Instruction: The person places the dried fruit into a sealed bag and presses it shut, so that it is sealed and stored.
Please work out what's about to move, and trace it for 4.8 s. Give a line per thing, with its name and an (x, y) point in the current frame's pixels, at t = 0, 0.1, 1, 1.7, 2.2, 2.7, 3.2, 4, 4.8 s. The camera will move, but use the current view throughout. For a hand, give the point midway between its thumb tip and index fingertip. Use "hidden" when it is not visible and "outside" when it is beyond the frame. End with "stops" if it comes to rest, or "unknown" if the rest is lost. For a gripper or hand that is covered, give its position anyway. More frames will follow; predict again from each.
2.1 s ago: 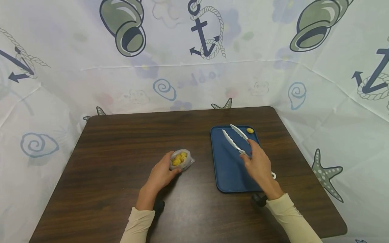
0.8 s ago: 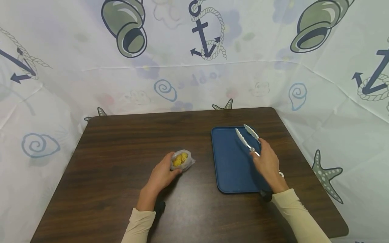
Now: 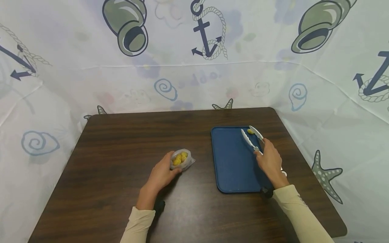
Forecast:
metal tongs with white tips: (263, 149) (263, 149) (266, 148) (266, 148) (266, 146) (262, 146) (259, 146) (252, 148) (247, 149)
piece of yellow dried fruit: (250, 132) (250, 132) (250, 132) (250, 128) (249, 124) (246, 125) (241, 125) (233, 127) (225, 131)
right hand: (255, 144) (256, 144) (257, 145) (256, 144) (256, 141) (253, 142) (249, 142) (241, 144) (236, 147)

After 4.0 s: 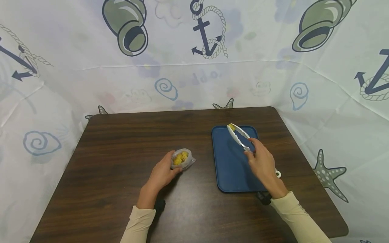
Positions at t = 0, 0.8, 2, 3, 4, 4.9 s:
metal tongs with white tips: (252, 148) (247, 149) (238, 152) (231, 154) (222, 157) (214, 159)
piece of yellow dried fruit: (233, 128) (225, 131) (215, 137) (207, 141) (197, 145) (188, 148)
right hand: (241, 145) (236, 147) (227, 152) (220, 154) (212, 158) (204, 159)

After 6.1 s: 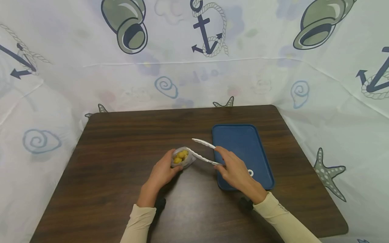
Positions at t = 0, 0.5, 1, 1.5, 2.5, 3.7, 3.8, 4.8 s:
metal tongs with white tips: (218, 157) (229, 154) (242, 152) (252, 150) (267, 151) (282, 154) stops
right hand: (209, 157) (221, 154) (232, 149) (242, 147) (257, 148) (272, 149) stops

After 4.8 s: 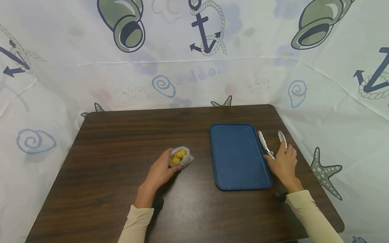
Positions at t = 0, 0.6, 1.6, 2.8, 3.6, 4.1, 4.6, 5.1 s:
left hand: (171, 157) (167, 153) (167, 155) (170, 155) (170, 153) (167, 151) (160, 149) (165, 144)
right hand: (269, 148) (224, 140) (182, 156) (184, 151) (184, 152) (184, 146) (187, 145) (190, 141)

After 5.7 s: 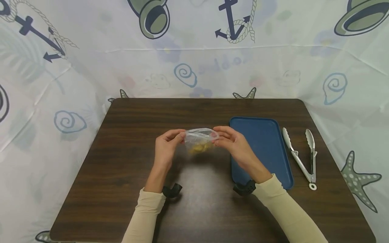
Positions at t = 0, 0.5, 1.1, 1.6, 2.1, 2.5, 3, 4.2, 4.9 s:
clear zip bag of yellow dried fruit: (200, 142) (204, 143) (203, 140) (202, 131) (199, 134) (196, 137) (190, 136) (201, 132) (201, 144)
left hand: (181, 132) (182, 132) (180, 129) (182, 118) (179, 113) (176, 113) (175, 117) (179, 148) (182, 131)
right hand: (209, 134) (213, 134) (212, 133) (210, 136) (208, 149) (207, 154) (200, 139) (218, 121) (210, 133)

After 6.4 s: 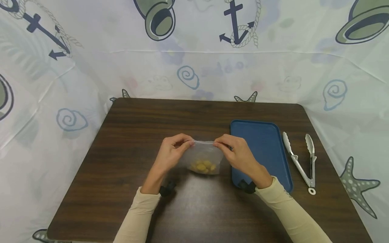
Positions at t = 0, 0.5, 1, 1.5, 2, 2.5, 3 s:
clear zip bag of yellow dried fruit: (205, 158) (204, 158) (204, 160) (205, 161) (205, 162) (204, 164) (207, 171)
left hand: (190, 143) (193, 146) (196, 149) (200, 150) (195, 152) (190, 154) (193, 151)
right hand: (208, 145) (205, 150) (202, 151) (201, 151) (206, 154) (214, 157) (214, 153)

